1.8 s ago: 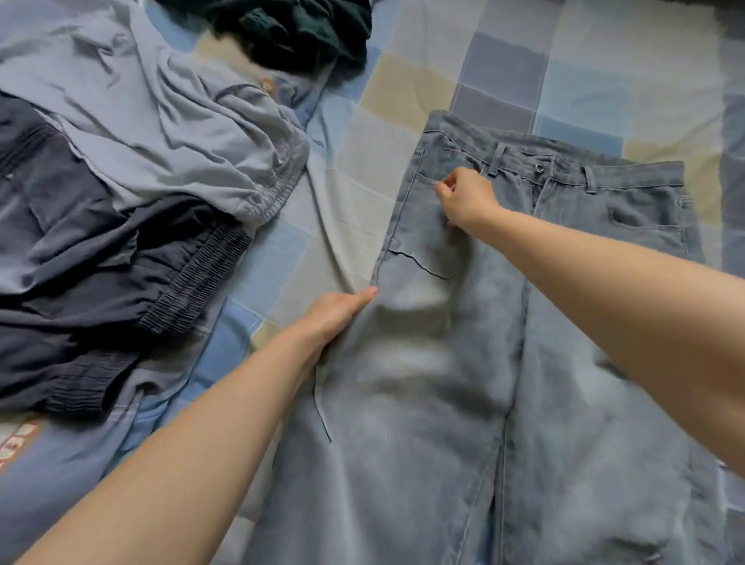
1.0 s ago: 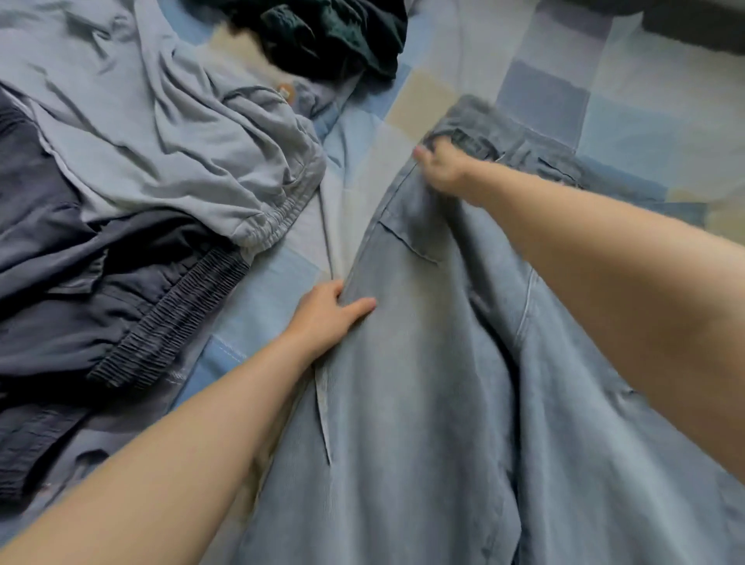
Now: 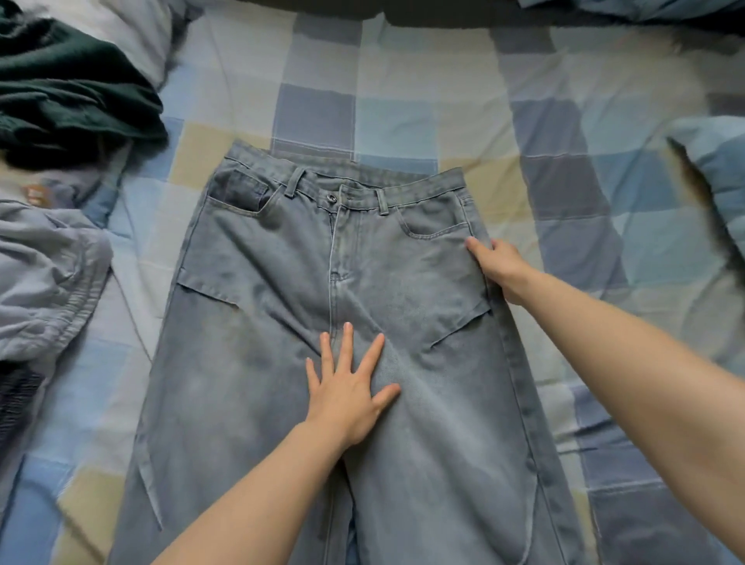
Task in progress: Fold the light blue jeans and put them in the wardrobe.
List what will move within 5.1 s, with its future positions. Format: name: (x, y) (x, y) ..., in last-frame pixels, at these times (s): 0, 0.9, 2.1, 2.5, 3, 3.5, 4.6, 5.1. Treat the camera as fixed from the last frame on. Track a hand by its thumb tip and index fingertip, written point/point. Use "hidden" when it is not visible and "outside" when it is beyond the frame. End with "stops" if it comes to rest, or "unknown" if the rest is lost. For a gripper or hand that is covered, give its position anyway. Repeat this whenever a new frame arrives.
light blue jeans: (355, 379) (357, 381) (274, 395) (279, 366) (287, 343) (287, 357) (277, 467) (255, 508)
left hand: (396, 382)/(377, 332) (510, 364)/(462, 329) (183, 377)/(189, 394) (201, 319)/(205, 312) (197, 248)/(200, 242) (201, 248)/(212, 271) outside outside
right hand: (466, 236)/(466, 251) (468, 253)/(471, 247) (241, 241)/(219, 220) (274, 205)/(277, 138) (354, 136)/(357, 130) (347, 168)/(388, 163) outside outside

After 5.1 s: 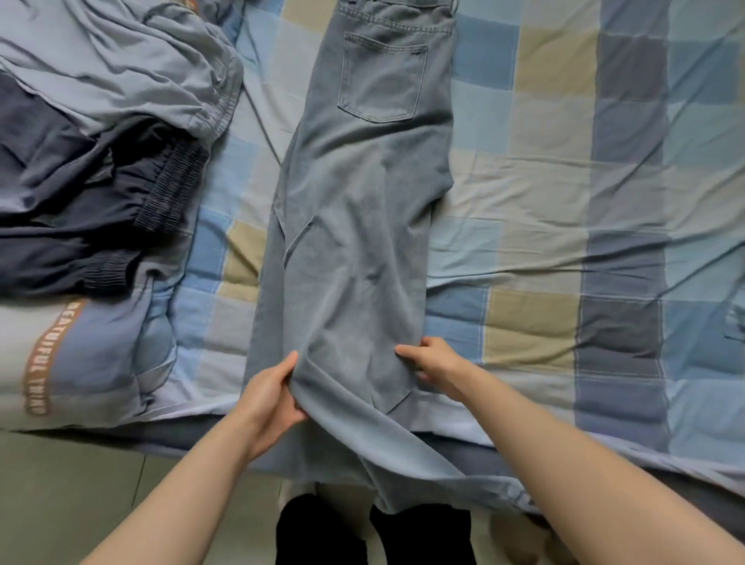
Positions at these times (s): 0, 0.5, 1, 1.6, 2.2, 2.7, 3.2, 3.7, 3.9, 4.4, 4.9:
light blue jeans: (355, 250) (339, 247) (339, 254) (340, 270) (329, 290) (315, 344) (292, 394) (287, 382) (288, 359) (342, 249) (338, 257)
left hand: (298, 355)/(320, 361) (252, 356)/(253, 368) (265, 429)/(271, 428) (237, 460)/(234, 463) (204, 475)/(216, 462) outside/(212, 564) outside outside outside (226, 388)/(219, 392) (215, 435)/(193, 433)
right hand: (393, 344)/(400, 351) (364, 369)/(366, 363) (357, 461)/(361, 456) (376, 493)/(376, 491) (373, 474)/(375, 481) (344, 564)/(341, 550) outside outside outside (428, 378)/(423, 377) (376, 453)/(374, 448)

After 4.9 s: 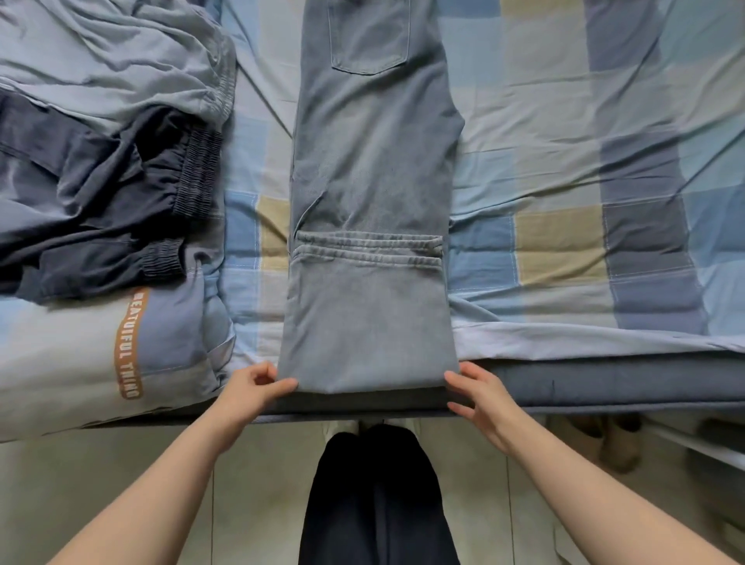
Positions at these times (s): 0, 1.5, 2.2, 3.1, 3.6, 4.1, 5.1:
light blue jeans: (372, 204) (382, 241) (368, 173) (370, 189) (374, 185) (377, 186) (365, 175)
left hand: (295, 387)/(277, 388) (273, 472)/(266, 460) (307, 217)/(302, 211) (315, 286)/(315, 293) (334, 198)/(322, 178) (433, 240)/(443, 226) (411, 194)/(397, 190)
right hand: (443, 377)/(440, 373) (477, 459)/(479, 455) (448, 200)/(453, 206) (432, 312)/(433, 315) (439, 290)/(440, 293) (472, 178)/(474, 186) (427, 139)/(417, 188)

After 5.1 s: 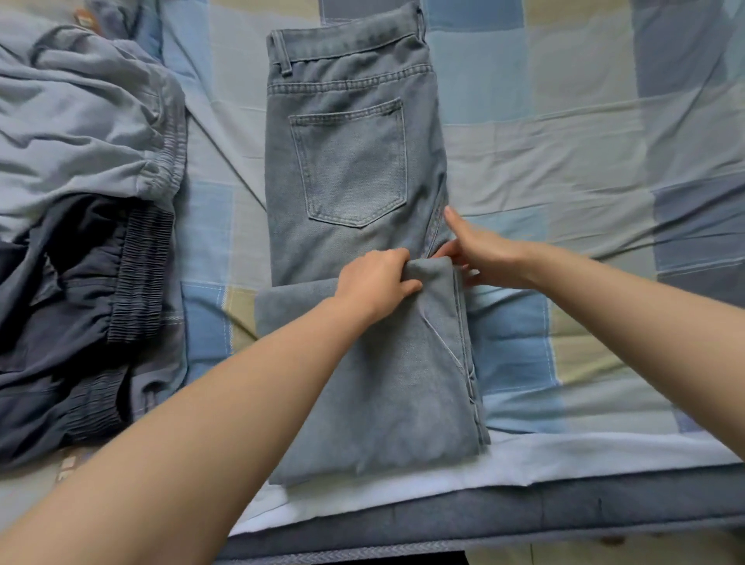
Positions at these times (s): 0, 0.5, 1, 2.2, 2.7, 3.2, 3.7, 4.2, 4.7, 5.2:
light blue jeans: (361, 256) (366, 253) (360, 254) (355, 112) (357, 129) (370, 276) (372, 279) (478, 473) hidden hidden
left hand: (420, 281)/(402, 273) (238, 332)/(307, 322) (294, 309)/(321, 298) (266, 152)/(273, 150) (296, 185)/(284, 188) (306, 344)/(294, 337) (285, 245)/(304, 263) (301, 346)/(264, 317) unknown
right hand: (438, 211)/(427, 270) (472, 297)/(420, 308) (455, 298)/(416, 286) (447, 139)/(450, 122) (452, 140)/(451, 146) (479, 304)/(476, 313) (469, 210)/(460, 243) (526, 375)/(603, 275) unknown

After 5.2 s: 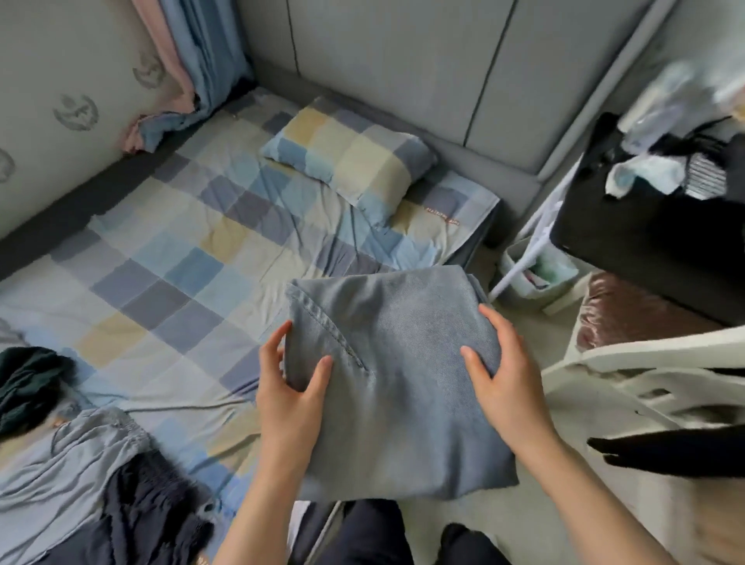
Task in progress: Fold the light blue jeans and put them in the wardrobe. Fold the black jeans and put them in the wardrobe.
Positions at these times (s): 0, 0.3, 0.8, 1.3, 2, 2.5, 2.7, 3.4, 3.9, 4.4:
light blue jeans: (396, 382) (587, 431) outside outside outside outside outside outside outside outside
black jeans: (681, 454) (681, 454) (681, 454) (681, 454) (681, 454) (681, 454) (681, 454) (681, 454) (681, 454) outside
left hand: (329, 357)/(294, 321) (491, 372)/(477, 319) outside outside outside outside outside outside outside outside
right hand: (467, 348)/(481, 309) (665, 403)/(694, 363) outside outside outside outside outside outside outside outside

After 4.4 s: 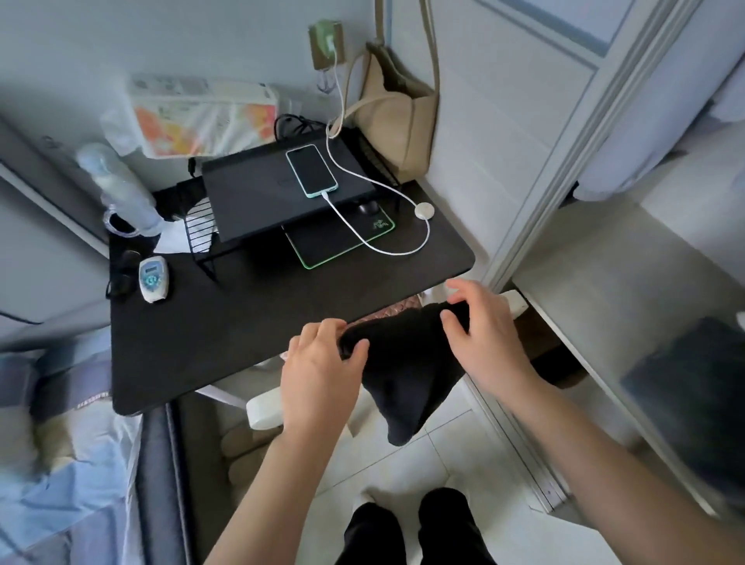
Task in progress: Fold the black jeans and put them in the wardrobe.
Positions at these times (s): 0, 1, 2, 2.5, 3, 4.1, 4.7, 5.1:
black jeans: (405, 361) (375, 352) outside outside hidden outside outside outside
left hand: (359, 339)/(345, 328) (336, 299)/(348, 298) unknown
right hand: (445, 312)/(447, 285) (466, 296)/(462, 313) unknown

